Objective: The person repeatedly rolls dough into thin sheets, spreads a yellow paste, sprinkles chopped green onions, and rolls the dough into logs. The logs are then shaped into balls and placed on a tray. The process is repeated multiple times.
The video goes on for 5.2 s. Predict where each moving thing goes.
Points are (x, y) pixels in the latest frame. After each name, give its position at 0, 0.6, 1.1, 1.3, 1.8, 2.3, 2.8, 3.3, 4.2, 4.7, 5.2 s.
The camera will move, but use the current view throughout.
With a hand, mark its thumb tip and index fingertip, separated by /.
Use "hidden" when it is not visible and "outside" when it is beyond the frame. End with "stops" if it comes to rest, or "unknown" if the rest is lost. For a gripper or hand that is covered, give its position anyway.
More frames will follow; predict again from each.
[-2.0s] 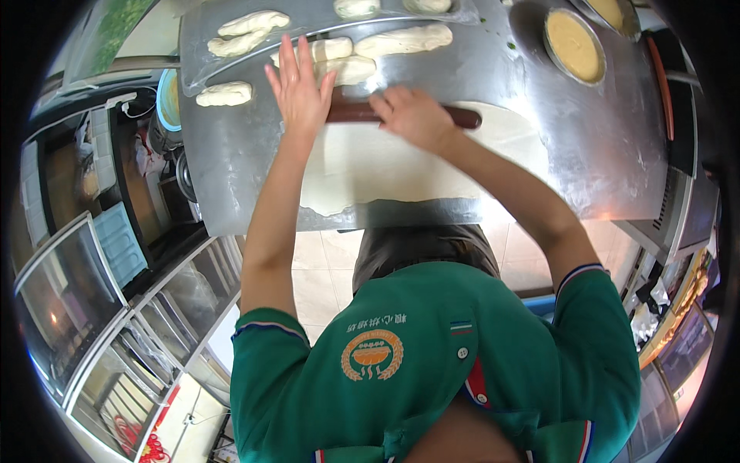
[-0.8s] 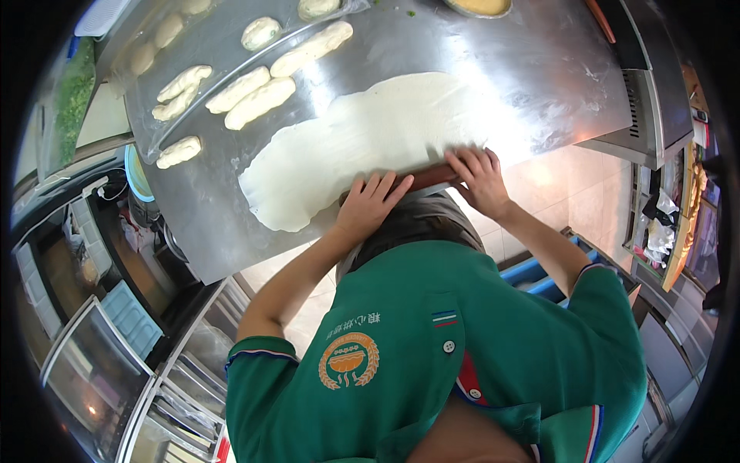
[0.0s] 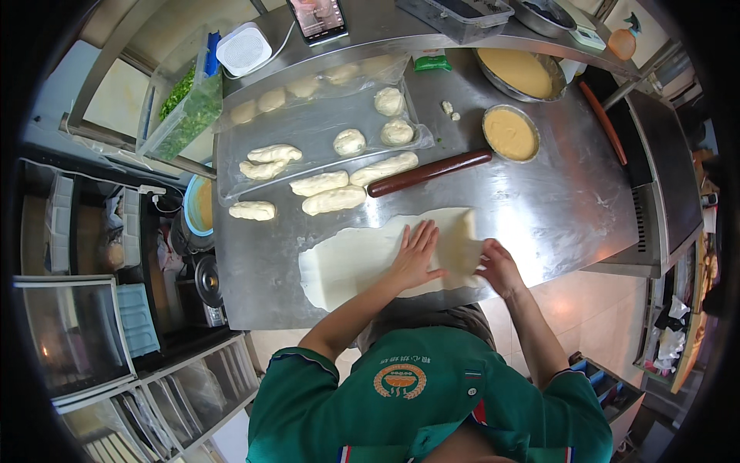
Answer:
piece of white dough: (391, 255) (454, 236) (449, 243) (459, 239) stops
left hand: (444, 277)/(435, 231) (542, 247)/(542, 212) (499, 241)/(493, 212) (390, 243)/(371, 219) (347, 262)/(322, 242) (330, 262)/(312, 243) (325, 261)/(307, 243) (339, 259)/(317, 243) (323, 270)/(309, 249) (319, 271)/(305, 250) (328, 271)/(312, 249)
right hand: (487, 245)/(483, 245) (610, 200)/(608, 197) (605, 201)/(598, 203) (563, 171)/(560, 166) (494, 170)/(488, 174) (530, 238)/(527, 216) (551, 235)/(565, 210) (447, 262)/(472, 225) (533, 214)/(550, 202) (582, 211)/(598, 200) (420, 263)/(438, 230)

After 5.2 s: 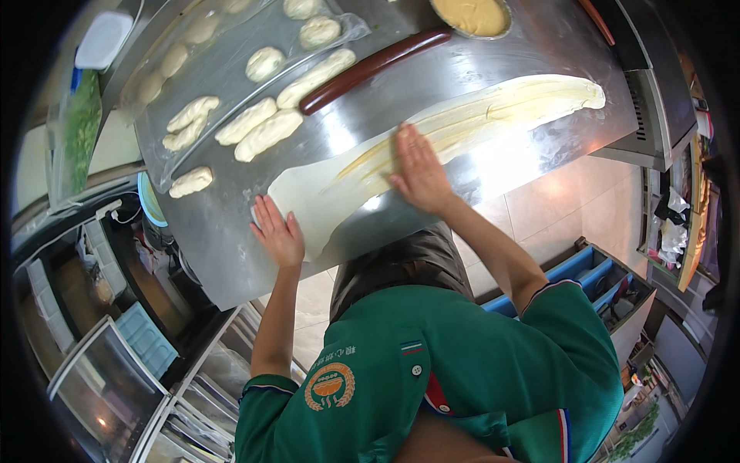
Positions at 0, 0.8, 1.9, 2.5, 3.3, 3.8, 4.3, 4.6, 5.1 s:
left hand: (290, 214)/(264, 197) (276, 244)/(253, 228) (273, 250)/(250, 234) (274, 247)/(251, 231) (278, 226)/(253, 217) (404, 103)/(386, 78) (396, 115)/(377, 87) (119, 175)/(105, 186) (80, 189)/(69, 180)
right hand: (391, 175)/(402, 132) (348, 214)/(344, 168) (360, 211)/(348, 162) (325, 225)/(303, 190) (471, 153)/(473, 109) (577, 88)/(594, 77) (573, 86)/(591, 81) (507, 58)/(509, 41) (72, 162)/(73, 130)

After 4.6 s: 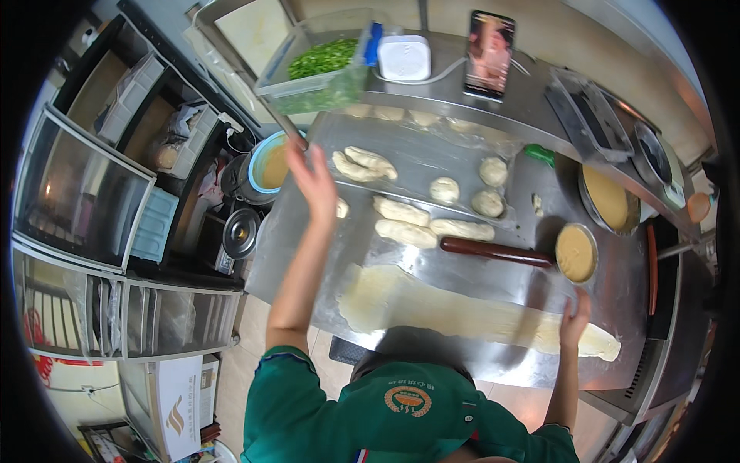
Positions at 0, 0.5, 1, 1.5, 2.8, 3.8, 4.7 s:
dark red-brown rolling pin: (498, 251) (498, 251) (498, 251) (498, 251) (498, 251) (483, 257) (447, 250)
handful of chopped green onions: hidden hidden (323, 113) (325, 46) (489, 317) (505, 317) (505, 317)
left hand: (322, 150)/(299, 136) (276, 107)/(274, 89) (272, 108)/(267, 91) (294, 151)/(283, 133) (398, 296)/(407, 277) (471, 267)/(491, 244) (461, 286)/(477, 260)
right hand: (571, 299)/(580, 289) (300, 89)/(318, 71) (307, 128)/(308, 112) (308, 63)/(310, 48) (570, 325)/(578, 323) (516, 334)/(525, 321) (514, 330)/(520, 328)

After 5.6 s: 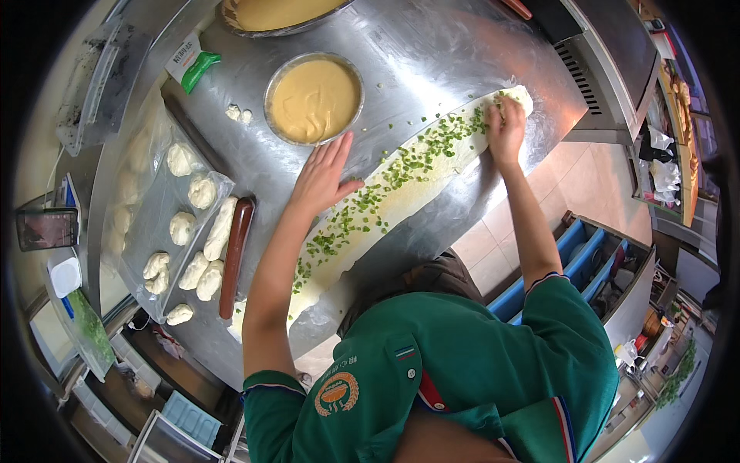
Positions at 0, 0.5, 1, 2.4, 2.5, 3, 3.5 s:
piece of white dough: (376, 203) (376, 203) (376, 203) (361, 193) (356, 196) (352, 206) (335, 225)
left hand: (359, 182)/(348, 132) (432, 179)/(423, 129) (345, 244)/(320, 201) (504, 148)/(501, 101) (485, 152)/(484, 104) (435, 193)/(434, 137) (384, 289)/(367, 251)
right hand: (489, 111)/(494, 98) (499, 100)/(520, 82) (466, 120)/(479, 100) (513, 112)/(515, 106) (501, 128)/(500, 116) (480, 136)/(484, 113) (444, 167)/(441, 130)

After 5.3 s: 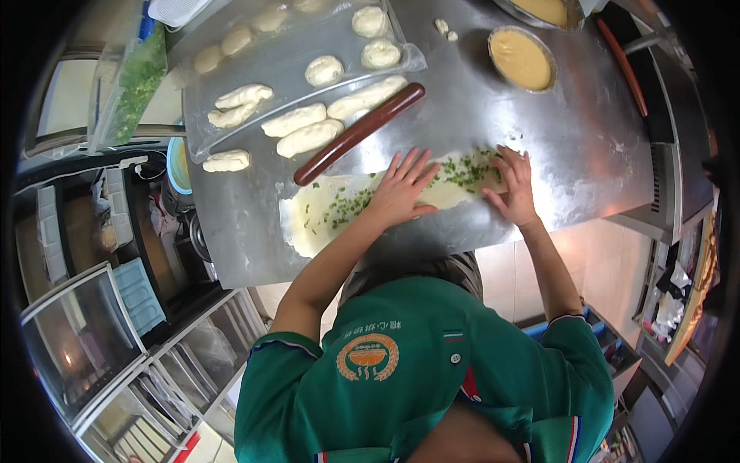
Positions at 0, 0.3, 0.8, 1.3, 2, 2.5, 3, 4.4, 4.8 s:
piece of white dough: (399, 194) (385, 198) (371, 202) (340, 215) (312, 223) (306, 216) (297, 221) (316, 219) (311, 214)
left hand: (430, 211)/(431, 161) (389, 232)/(390, 184) (337, 224)/(313, 185) (348, 219)/(336, 177) (316, 233)/(300, 189) (303, 231)/(297, 197) (287, 237)/(287, 199) (307, 241)/(309, 225) (305, 239)/(302, 213)
right hand: (492, 182)/(501, 158) (454, 195)/(472, 160) (432, 183)/(436, 170) (362, 214)/(377, 180) (320, 233)/(309, 211) (311, 239)/(296, 221) (306, 243)/(290, 225) (341, 216)/(340, 208) (338, 211)/(328, 197)

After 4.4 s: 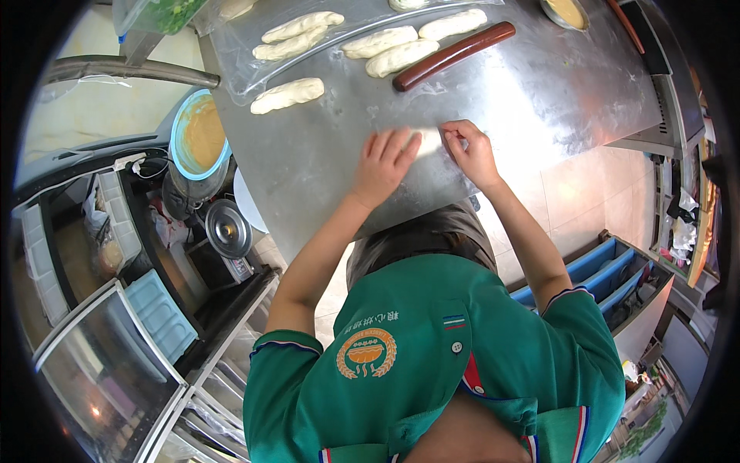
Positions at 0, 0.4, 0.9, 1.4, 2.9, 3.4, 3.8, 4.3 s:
piece of white dough: (419, 144) (410, 140) (405, 146) (417, 145) (403, 146) (412, 146) (419, 138) (467, 114)
left hand: (405, 174)/(415, 149) (402, 172)/(403, 138) (372, 156)/(374, 153) (406, 149)/(407, 135) (392, 145)/(395, 116) (400, 145)/(401, 122) (416, 135)/(403, 111) (484, 120)/(461, 92)
right hand: (449, 137)/(445, 129) (441, 133)/(432, 117) (439, 139)/(436, 136) (441, 144)/(437, 141) (618, 92)/(636, 98) (573, 61)/(572, 43) (484, 93)/(478, 60) (486, 94)/(475, 77)

